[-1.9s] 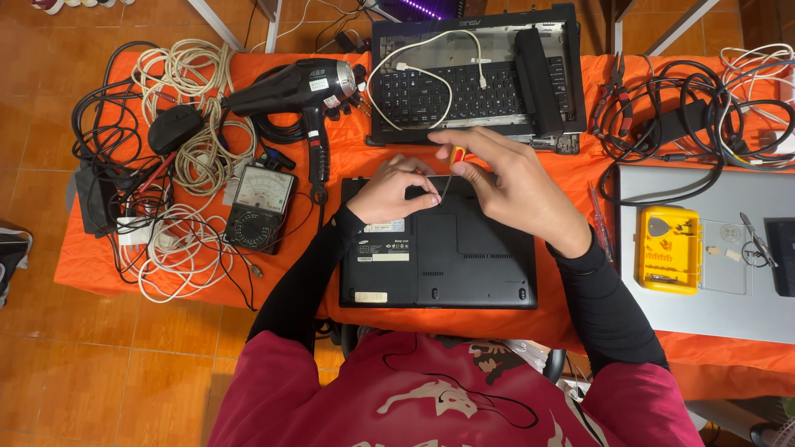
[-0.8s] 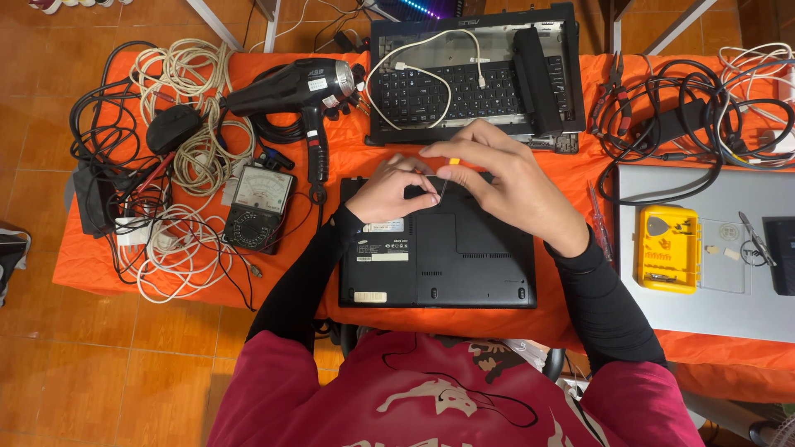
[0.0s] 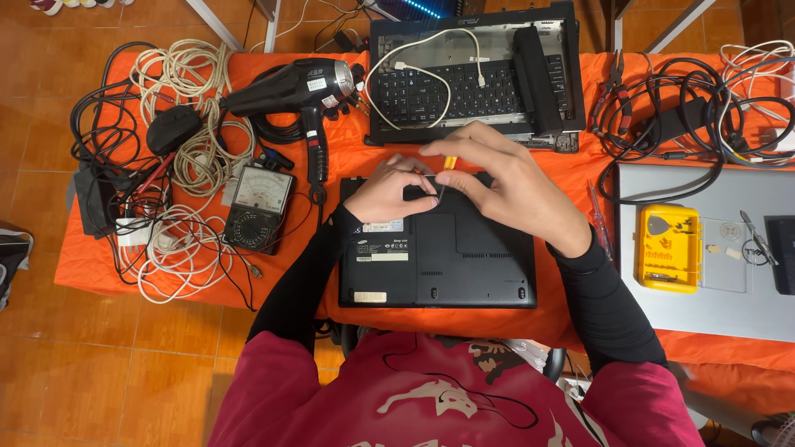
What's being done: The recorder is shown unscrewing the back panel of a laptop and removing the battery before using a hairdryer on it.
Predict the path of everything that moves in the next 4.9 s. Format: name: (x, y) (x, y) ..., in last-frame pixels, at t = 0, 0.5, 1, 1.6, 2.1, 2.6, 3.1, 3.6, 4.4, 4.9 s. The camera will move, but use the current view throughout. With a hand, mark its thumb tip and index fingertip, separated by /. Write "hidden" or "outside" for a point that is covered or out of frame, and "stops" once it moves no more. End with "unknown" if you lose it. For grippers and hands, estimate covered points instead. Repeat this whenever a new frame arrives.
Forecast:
yellow and red screwdriver: (448, 165) (450, 166) (452, 167) (454, 161) (454, 160) (459, 177) (474, 181) (479, 173) (605, 181) (614, 213)
left hand: (432, 208)/(430, 199) (432, 208)/(430, 199) (432, 208)/(430, 199) (433, 207)/(430, 199) (434, 208)/(430, 200) (434, 210)/(432, 203) (435, 214)/(430, 207) (437, 213)/(431, 207) (410, 199)/(404, 178) (335, 227)/(328, 199)
right hand: (440, 181)/(425, 148) (442, 182)/(427, 152) (442, 180)/(428, 155) (457, 168)/(434, 138) (454, 170)/(435, 139) (454, 185)/(448, 156) (468, 182)/(475, 151) (485, 173)/(491, 143) (623, 187)/(618, 174) (618, 226)/(622, 231)

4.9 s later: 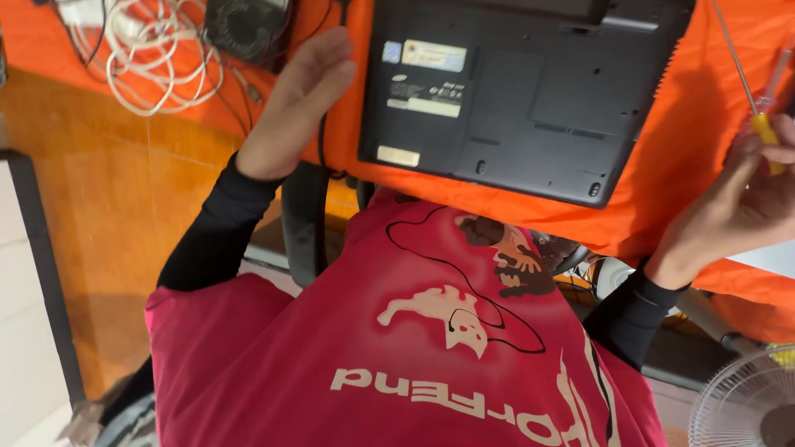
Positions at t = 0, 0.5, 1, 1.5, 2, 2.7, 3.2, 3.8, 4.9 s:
yellow and red screwdriver: (759, 120) (718, 148) (724, 140) outside (666, 76) (660, 75) (659, 63) (777, 46) (717, 122)
left hand: (340, 75)/(335, 29) (390, 75)/(383, 80) (384, 109)/(377, 80) (381, 125)/(361, 90) (381, 123)/(367, 95) (381, 122)/(368, 98) (382, 123)/(370, 101) (372, 106)/(369, 80) (411, 118)/(409, 92)
right hand: (754, 141)/(757, 149) (656, 153)/(658, 134) (697, 156)/(726, 141) outside (729, 123)/(726, 138) (710, 123)/(712, 136) (708, 113)/(713, 127) (750, 112)/(747, 112) (633, 117)/(656, 86)

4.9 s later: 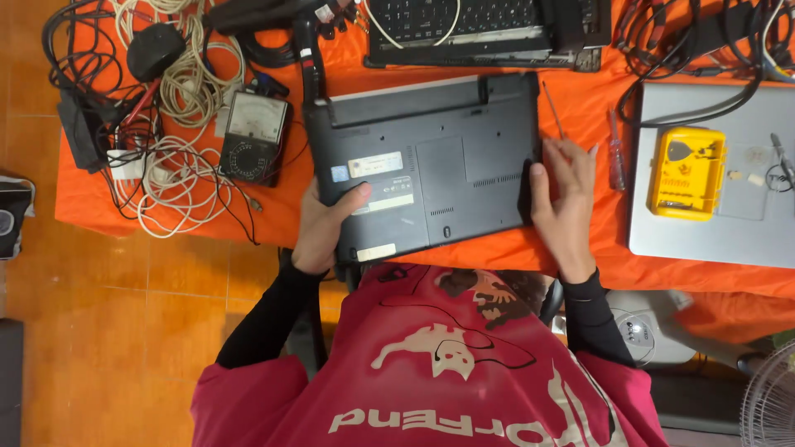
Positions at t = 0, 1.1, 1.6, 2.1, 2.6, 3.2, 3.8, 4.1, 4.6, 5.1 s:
black Samsung laptop: (429, 170) (460, 159) (418, 170) (425, 176) (428, 181) (442, 172) (446, 172) (449, 166) stops
left hand: (366, 193)/(364, 175) (369, 279)/(338, 245) (341, 201)/(325, 169) (354, 184)/(342, 172) (364, 182)/(327, 168) (373, 178)/(337, 165) (378, 169)/(344, 158) (375, 169)/(336, 148) (373, 170)/(342, 156) (348, 165)/(343, 155)
right hand: (538, 168)/(547, 144) (600, 146)/(578, 156) (543, 159)/(546, 196) (512, 162)/(544, 199) (595, 144)/(593, 192) (575, 163)/(562, 166) (538, 189)/(548, 185) (578, 183)/(568, 171) (684, 202)/(679, 198) outside

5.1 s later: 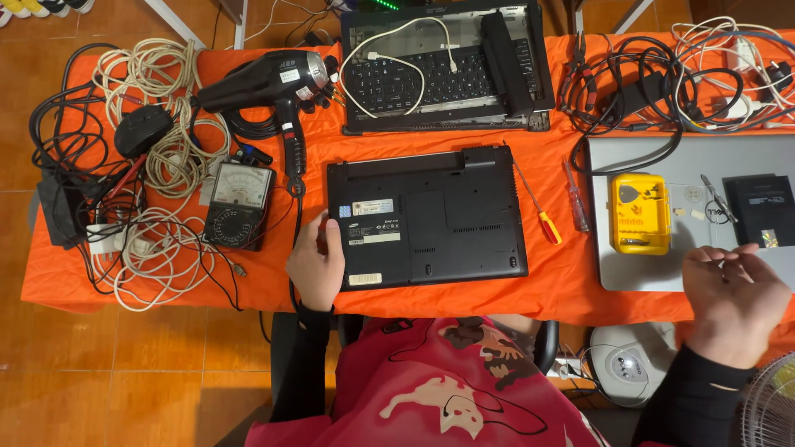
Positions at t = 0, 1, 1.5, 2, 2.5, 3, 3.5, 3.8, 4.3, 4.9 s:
clear tester screwdriver with red cap: (575, 197) (575, 197) (575, 197) (575, 197) (575, 197) (575, 197) (575, 197) (575, 197) (575, 197) (596, 183)
left hand: (332, 221)/(326, 213) (343, 212)/(336, 205) (341, 213)/(338, 205) (342, 213)/(337, 204) (335, 217)/(329, 209) (342, 218)/(338, 208) (389, 246)/(352, 213) (426, 281)/(371, 223) (419, 286)/(371, 222) (495, 290)/(482, 246)
right hand: (754, 259)/(757, 252) (782, 209)/outside (695, 184)/(692, 169) (718, 188)/(717, 168) (722, 195)/(733, 189) (694, 222)/(702, 221) (703, 200)/(702, 189) (597, 203)/(607, 206) (541, 238)/(543, 222) (599, 198)/(607, 203)

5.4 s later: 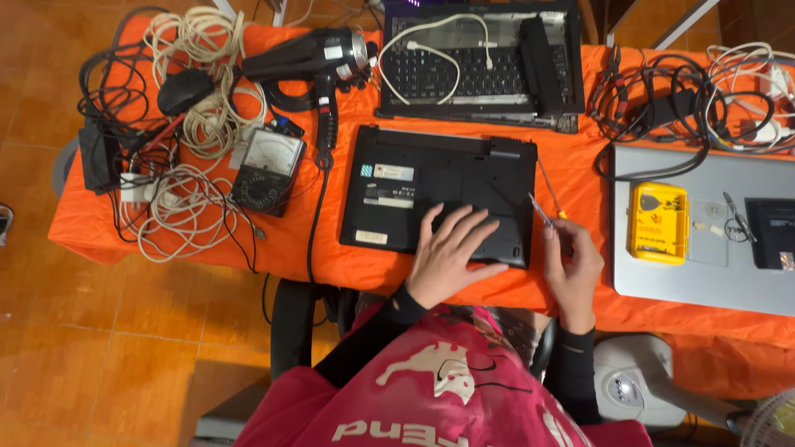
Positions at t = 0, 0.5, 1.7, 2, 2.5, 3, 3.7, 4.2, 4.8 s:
clear tester screwdriver with red cap: (548, 223) (554, 227) (560, 249) (561, 247) (572, 245) (560, 249) stops
left hand: (502, 266)/(490, 222) (504, 263)/(486, 212) (507, 262)/(485, 203) (507, 264)/(472, 206) (515, 261)/(481, 206) (504, 262)/(473, 202) (501, 262)/(496, 214) stops
right hand: (549, 231)/(558, 223) (552, 231)/(559, 223) (558, 255)/(568, 242) (563, 255)/(570, 248) (572, 253)/(578, 245) (559, 256)/(568, 245) stops

